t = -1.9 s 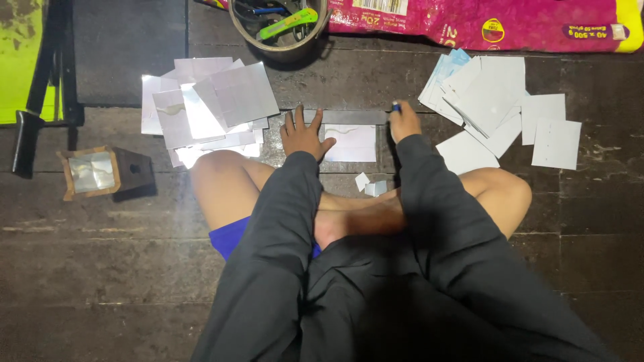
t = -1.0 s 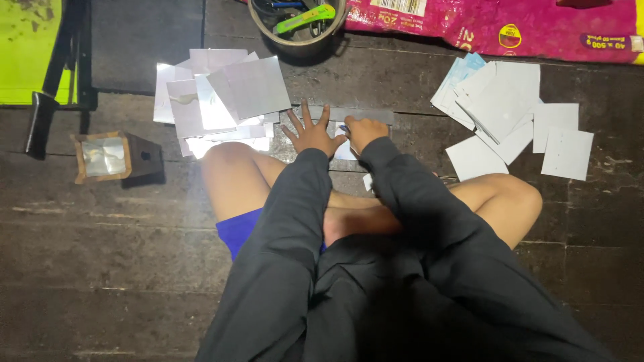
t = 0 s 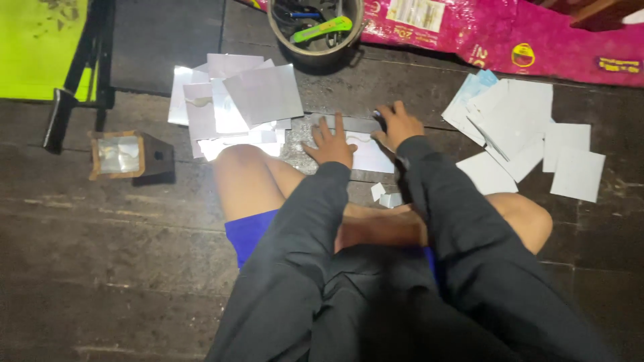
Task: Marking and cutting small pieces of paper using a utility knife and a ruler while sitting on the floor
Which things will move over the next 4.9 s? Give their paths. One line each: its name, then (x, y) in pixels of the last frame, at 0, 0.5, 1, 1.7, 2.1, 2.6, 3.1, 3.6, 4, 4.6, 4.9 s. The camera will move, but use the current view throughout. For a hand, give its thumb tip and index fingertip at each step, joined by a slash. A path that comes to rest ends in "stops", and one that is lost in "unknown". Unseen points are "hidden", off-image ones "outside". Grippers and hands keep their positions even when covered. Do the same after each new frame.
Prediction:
metal ruler: (354, 125) (434, 122) (452, 129) (452, 129) (443, 124) (439, 125) (360, 132) (359, 125) (362, 124) (358, 123) (356, 123)
blue pen: (380, 120) (450, 122) (393, 136) (420, 128) (456, 130) (451, 131) (375, 133) (398, 127) (406, 128) (385, 129) (361, 133)
shiny square sheet with a wavy streak: (366, 147) (363, 138) (369, 141) (368, 176) (366, 160) (364, 143) (365, 146) (369, 146) (369, 145) (367, 145) (356, 146)
left hand: (355, 147)/(338, 113) (366, 147)/(332, 131) (362, 148)/(339, 119) (342, 157)/(340, 154) (337, 162)/(328, 138) (341, 146)/(336, 139) (347, 146)/(337, 144) (352, 145)/(341, 145) (354, 143)/(345, 119) stops
right hand: (379, 134)/(381, 110) (438, 139)/(452, 125) (383, 147)/(393, 139) (413, 137)/(417, 125) (445, 144)/(459, 131) (444, 145)/(452, 131) (376, 144)/(377, 129) (383, 139)/(399, 132) (396, 139)/(404, 130) (389, 131)/(388, 130) (366, 139)/(362, 130)

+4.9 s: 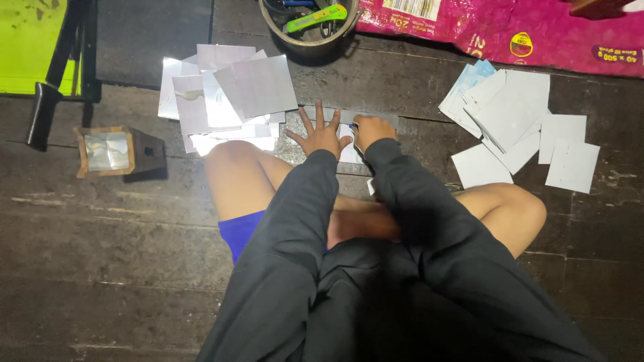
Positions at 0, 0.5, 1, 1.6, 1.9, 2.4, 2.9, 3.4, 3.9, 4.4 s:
metal ruler: (350, 117) (348, 115) (352, 116) (366, 124) (423, 96) (416, 114) stops
blue pen: (355, 127) (379, 133) (380, 127) (381, 121) (437, 109) (493, 121) (476, 120) (531, 109) (543, 110) (502, 100)
shiny square sheet with a wavy streak: (350, 141) (360, 140) (368, 135) (367, 137) (364, 128) (302, 120) (258, 98) (252, 95) (225, 89) (251, 98)
iridescent square sheet with a white back: (507, 109) (507, 109) (507, 109) (507, 109) (507, 109) (507, 109) (507, 109) (514, 98) (498, 113) (452, 90)
left hand: (346, 137)/(336, 112) (335, 140)/(334, 111) (347, 136)/(334, 111) (345, 135)/(311, 106) (378, 142)/(340, 120) (278, 116)/(261, 100) (280, 115)/(263, 96) (284, 115)/(264, 95) (272, 116)/(257, 96) (305, 116)/(295, 101)
right hand: (360, 133)/(356, 123) (343, 125)/(343, 124) (409, 128)/(413, 133) (378, 139)/(387, 120) (422, 122)/(439, 109) (474, 131)/(508, 103) (489, 125)/(495, 107) (501, 122)/(544, 99) (510, 122)/(537, 113) (483, 99)/(503, 90)

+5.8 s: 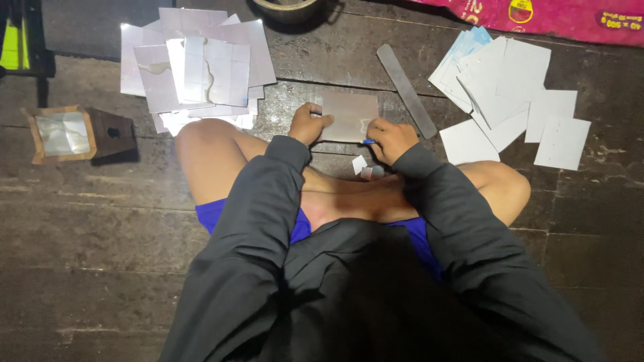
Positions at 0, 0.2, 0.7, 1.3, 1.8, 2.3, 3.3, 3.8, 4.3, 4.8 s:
metal ruler: (406, 90) (406, 90) (406, 90) (402, 86) (360, 99) (338, 92) stops
blue pen: (370, 142) (385, 121) (393, 124) (394, 105) (384, 103) (367, 98) (384, 99) (376, 97) (333, 104) (370, 110)
iridescent square sheet with a white back: (349, 117) (351, 112) (359, 112) (346, 113) (349, 115) (346, 118) (346, 116) (346, 116) (334, 122) (333, 121)
left hand: (328, 117)/(321, 111) (323, 93)/(319, 96) (317, 98)/(314, 93) (331, 118)/(316, 102) (334, 116)/(319, 104) (331, 113)/(320, 90) (328, 122)/(319, 85) stops
right hand: (372, 143)/(375, 142) (379, 120)/(379, 123) (385, 116)/(383, 124) (385, 120)/(394, 103) (383, 116)/(384, 96) (361, 105)/(362, 93) (378, 107)/(381, 95) (380, 102)/(380, 97) (336, 108)/(333, 103) (331, 101)/(331, 103)

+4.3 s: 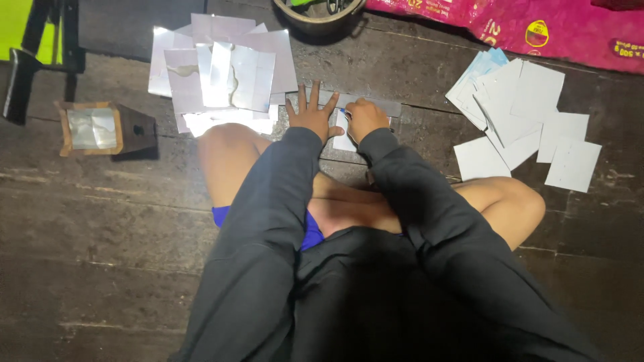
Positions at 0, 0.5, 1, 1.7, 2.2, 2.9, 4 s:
metal ruler: (350, 102) (352, 100) (351, 101) (409, 123) (383, 110) (386, 100) (350, 104)
blue pen: (347, 113) (385, 121) (402, 119) (427, 117) (393, 116) (404, 111) (396, 110)
iridescent square sheet with a white back: (348, 131) (347, 130) (363, 125) (356, 125) (355, 132) (353, 123) (364, 130)
left hand: (343, 130)/(336, 95) (340, 128)/(338, 93) (344, 128)/(336, 91) (341, 129)/(328, 101) (333, 117)/(332, 108) (327, 131)/(322, 124) (348, 134)/(334, 122)
right hand: (351, 117)/(347, 112) (347, 110)/(346, 112) (417, 112)/(417, 116) (411, 130)/(425, 124) (381, 123)/(389, 122) (386, 123)/(395, 110) (386, 121)/(394, 108)

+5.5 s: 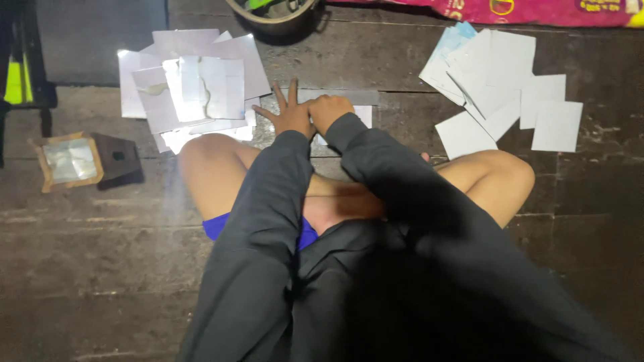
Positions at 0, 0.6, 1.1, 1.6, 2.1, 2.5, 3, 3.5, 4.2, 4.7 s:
metal ruler: (327, 97) (327, 95) (370, 111) (368, 98) (378, 84) (363, 92) (329, 120) (325, 102) (333, 98) (334, 97)
blue pen: hidden hidden (375, 108) (373, 104) (388, 93) (379, 100) (339, 121) (368, 105) (394, 93) (373, 98)
iridescent square sheet with a white back: (352, 119) (343, 118) (339, 118) (338, 120) (335, 114) (343, 119) (343, 119) (347, 121) stops
left hand: (310, 122)/(315, 105) (321, 127)/(321, 99) (318, 130)/(304, 110) (328, 115)/(309, 105) (310, 134)/(306, 133) (319, 137)/(316, 140) (322, 141)/(321, 144) (333, 137)/(310, 128) (323, 128)/(319, 100) (326, 124)/(319, 96)
right hand: (319, 110)/(317, 110) (366, 109)/(364, 88) (379, 128)/(378, 98) (362, 110)/(366, 105) (379, 102)/(391, 77) (366, 114)/(371, 92) (340, 132)/(335, 112) (361, 113)/(365, 99) (386, 97)/(385, 91) (369, 106)/(373, 98)

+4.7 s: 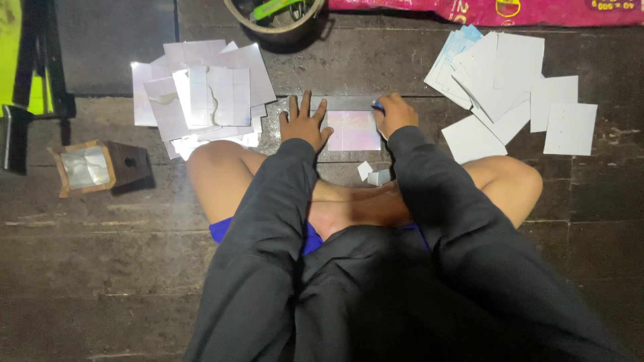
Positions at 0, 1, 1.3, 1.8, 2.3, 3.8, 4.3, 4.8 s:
metal ruler: (339, 104) (335, 104) (334, 102) (333, 102) (346, 110) (395, 79) (347, 109) (336, 110)
blue pen: (378, 105) (350, 121) hidden hidden hidden hidden (368, 110) (354, 112)
left hand: (331, 131)/(324, 104) (337, 130)/(321, 96) (335, 128)/(321, 96) (338, 128)/(320, 94) (339, 134)/(307, 104) (323, 143)/(318, 142) (320, 145)/(319, 144) (322, 144)/(313, 143)
right hand: (375, 112)/(378, 104) (351, 123)/(353, 121) (338, 117)/(336, 115) (392, 109)/(393, 113) (355, 122)/(360, 101) (390, 96)/(391, 97) (357, 125)/(367, 110) (349, 119)/(350, 109)

